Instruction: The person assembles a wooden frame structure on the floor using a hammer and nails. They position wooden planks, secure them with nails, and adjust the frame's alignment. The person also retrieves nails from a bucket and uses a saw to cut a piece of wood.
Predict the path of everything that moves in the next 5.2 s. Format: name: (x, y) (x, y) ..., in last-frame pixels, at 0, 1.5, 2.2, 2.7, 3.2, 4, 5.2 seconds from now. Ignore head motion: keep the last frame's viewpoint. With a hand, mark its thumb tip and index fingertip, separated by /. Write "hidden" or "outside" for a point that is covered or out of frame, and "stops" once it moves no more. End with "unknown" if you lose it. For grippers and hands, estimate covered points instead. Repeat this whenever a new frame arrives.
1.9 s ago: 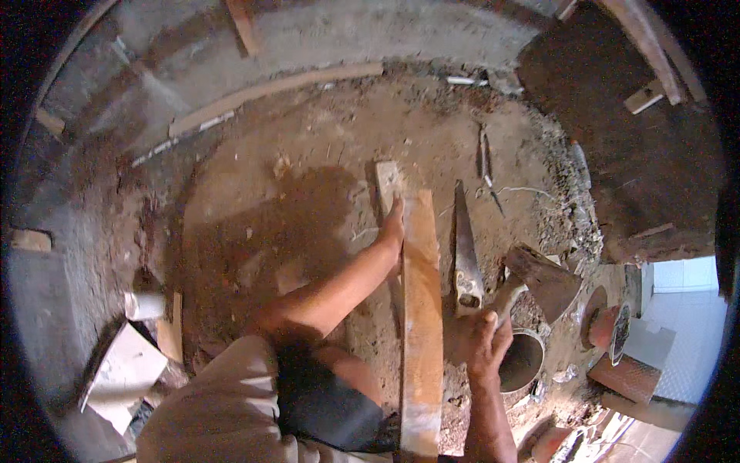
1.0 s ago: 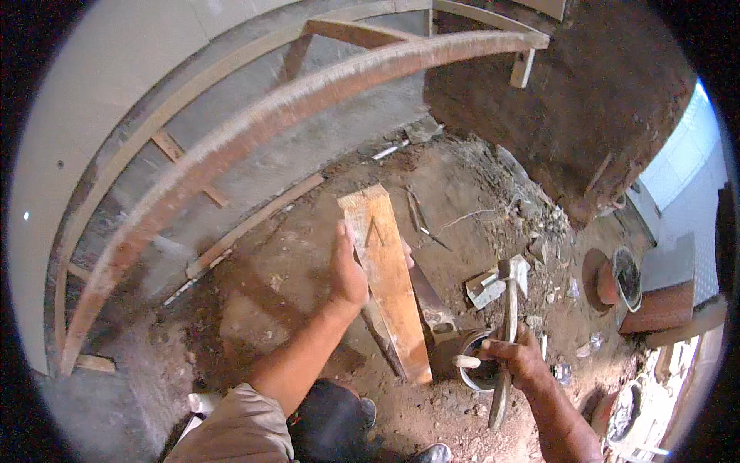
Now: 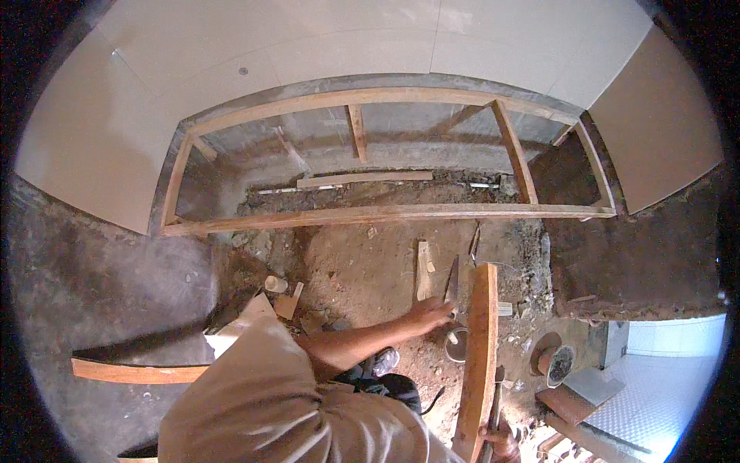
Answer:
short orange-brown wooden plank: (479, 359) (380, 175) (380, 161) (384, 160) (403, 164) (396, 162) (389, 160)
wooden-handled hatchet: (494, 417) (388, 207) (409, 281) (406, 294) (414, 304) (387, 311) (379, 273)
left hand: (443, 307)/(440, 317) (395, 189)/(385, 195) (390, 166)/(382, 168) (393, 163)/(392, 167) (415, 174)/(412, 177) (408, 167)/(400, 167) (404, 158)/(397, 161)
right hand: (482, 428)/(487, 413) (369, 210)/(383, 205) (397, 271)/(403, 281) (391, 284)/(397, 292) (407, 299)/(410, 305) (378, 300)/(384, 310) (382, 270)/(374, 269)

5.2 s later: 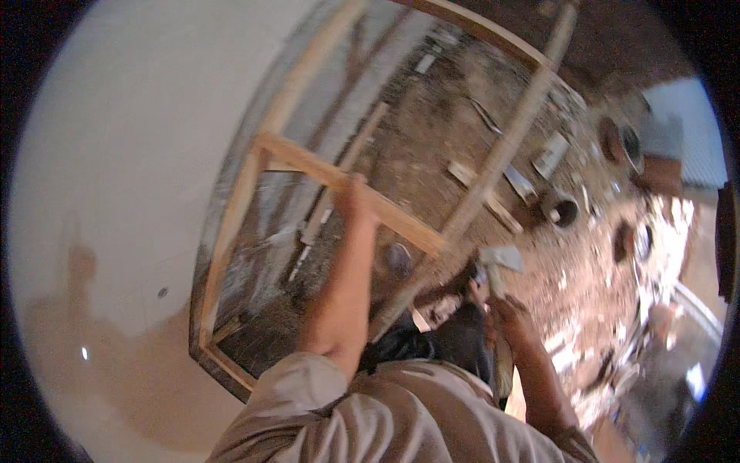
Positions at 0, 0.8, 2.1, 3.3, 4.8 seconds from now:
short orange-brown wooden plank: (350, 191) (354, 188) (354, 187) (359, 175) (358, 171)
wooden-handled hatchet: (498, 301) (455, 307) (471, 263) (460, 224) (307, 118)
left hand: (358, 174)/(353, 179) (359, 172)/(350, 180) (360, 176)/(352, 181) (379, 175)/(363, 178) (378, 176)/(367, 181)
right hand: (498, 298)/(490, 301) (459, 286)/(454, 291) (473, 284)/(482, 266) (472, 248)/(463, 233) (315, 134)/(308, 119)

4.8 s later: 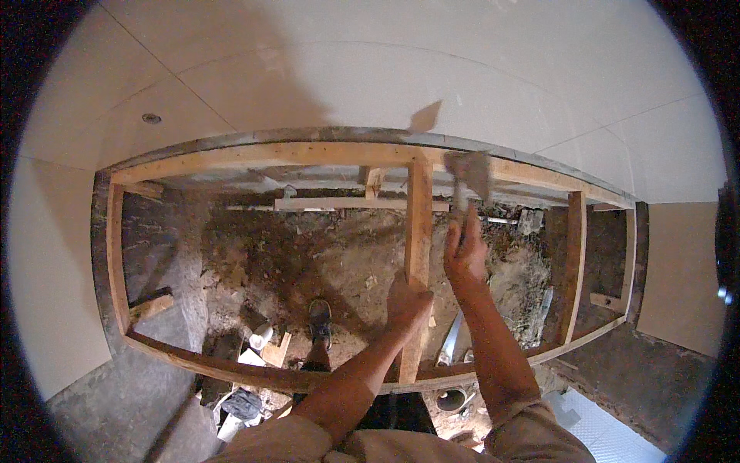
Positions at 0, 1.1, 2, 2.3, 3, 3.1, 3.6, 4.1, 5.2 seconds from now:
short orange-brown wooden plank: (417, 266) (416, 269) (411, 267) (419, 268) (414, 267) (419, 267) (423, 268) (385, 268) (379, 249)
wooden-handled hatchet: (461, 206) (462, 199) (451, 186) (451, 188) (470, 204) (454, 198) (479, 227) (491, 303) (468, 355)
left hand: (427, 292)/(412, 279) (424, 290)/(411, 274) (421, 287)/(408, 276) (424, 288)/(410, 277) (424, 288)/(409, 276) (426, 288)/(412, 275) (433, 289)/(418, 276) (374, 301)/(373, 302) (365, 323)/(361, 312)
right hand: (450, 223)/(459, 206) (446, 216)/(457, 209) (454, 208)/(466, 208) (450, 208)/(463, 210) (462, 215)/(473, 214) (450, 215)/(462, 214) (471, 248)/(480, 238) (483, 312)/(482, 312) (468, 374)/(472, 350)

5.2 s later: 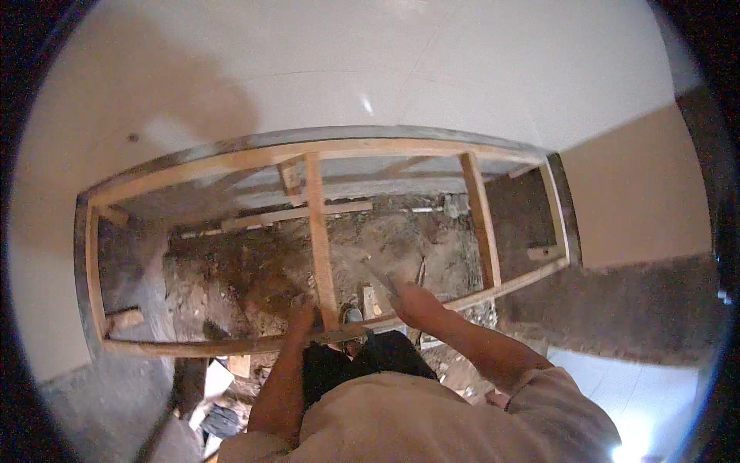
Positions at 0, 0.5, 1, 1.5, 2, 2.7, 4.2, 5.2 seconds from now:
short orange-brown wooden plank: (320, 241) (347, 243) (353, 243) (353, 241) (351, 247) (352, 244) (355, 245) (363, 242)
wooden-handled hatchet: (390, 286) (349, 215) (338, 181) (333, 182) (330, 202) (332, 178) (321, 182) (339, 176)
left hand: (317, 305)/(314, 298) (359, 291)/(350, 297) (366, 288)/(358, 295) (362, 283)/(357, 296) (359, 284)/(355, 295) (368, 291)/(360, 294) (365, 283)/(360, 284) (369, 294)/(367, 289)
right hand: (392, 300)/(394, 283) (374, 219)/(372, 205) (352, 177)/(354, 169) (345, 185)/(341, 173) (344, 198)/(331, 191) (341, 176)/(335, 169) (334, 174)/(333, 162) (359, 176)/(349, 169)

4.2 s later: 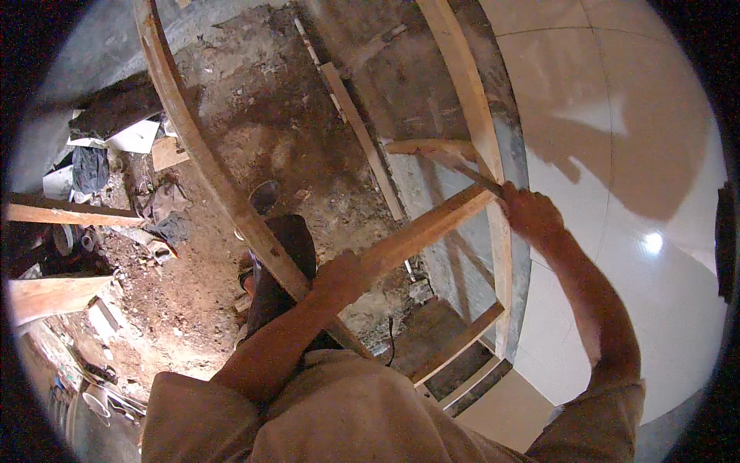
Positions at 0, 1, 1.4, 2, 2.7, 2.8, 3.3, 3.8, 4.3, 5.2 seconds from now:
short orange-brown wooden plank: (410, 240) (411, 244) (417, 239) (405, 223) (398, 223) (392, 222) (414, 230) (409, 236) stops
wooden-handled hatchet: (483, 182) (491, 198) (505, 199) (487, 245) (472, 231) (468, 238) (390, 393) (207, 397) (162, 320) (192, 273)
left hand: (372, 273)/(362, 263) (355, 279)/(357, 271) (363, 273)/(360, 264) (351, 264)/(335, 251) (334, 270)/(340, 256) (331, 266)/(340, 249) (383, 281)/(350, 251) (318, 272)/(312, 257) (219, 277)/(218, 276) (289, 250)/(293, 249)
right hand: (503, 199)/(511, 192) (501, 225)/(502, 208) (511, 220)/(516, 210) (475, 254)/(467, 259) (465, 239)/(464, 243) (462, 245)/(461, 248) (388, 392)/(383, 391) (226, 395)/(225, 395) (172, 317)/(172, 316) (192, 273)/(188, 269)

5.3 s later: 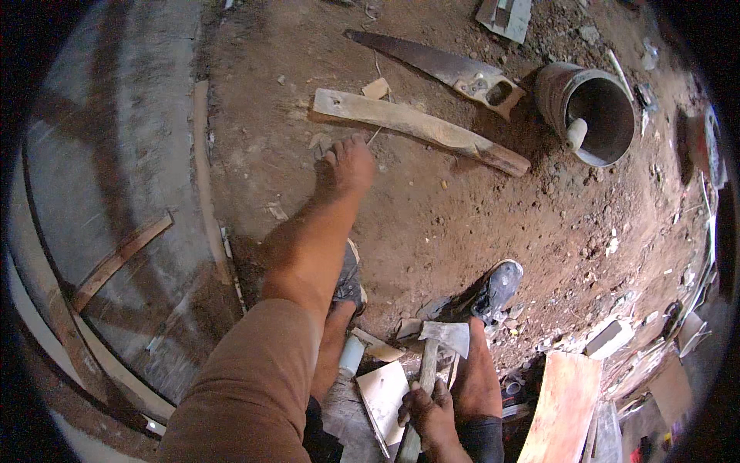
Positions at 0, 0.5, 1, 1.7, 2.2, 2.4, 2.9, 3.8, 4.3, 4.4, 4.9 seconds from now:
wooden-handled hatchet: (428, 373) (464, 400) outside outside outside outside outside outside outside outside outside
thin metal nail: (373, 137) hidden hidden (112, 407) hidden hidden hidden hidden (116, 386) (112, 375) hidden
left hand: (358, 150)/(354, 142) (355, 362)/(359, 354) (208, 453)/(206, 453) (109, 408)/(115, 408) (155, 384)/(178, 343) (157, 405)/(190, 371) (177, 406)/(191, 383) (152, 386)/(148, 374) (110, 397)/(112, 387) (107, 381)/(106, 370) (158, 400)/(192, 369)
right hand: (413, 386)/(416, 383) (464, 381)/(458, 384) outside outside outside outside outside outside outside outside outside

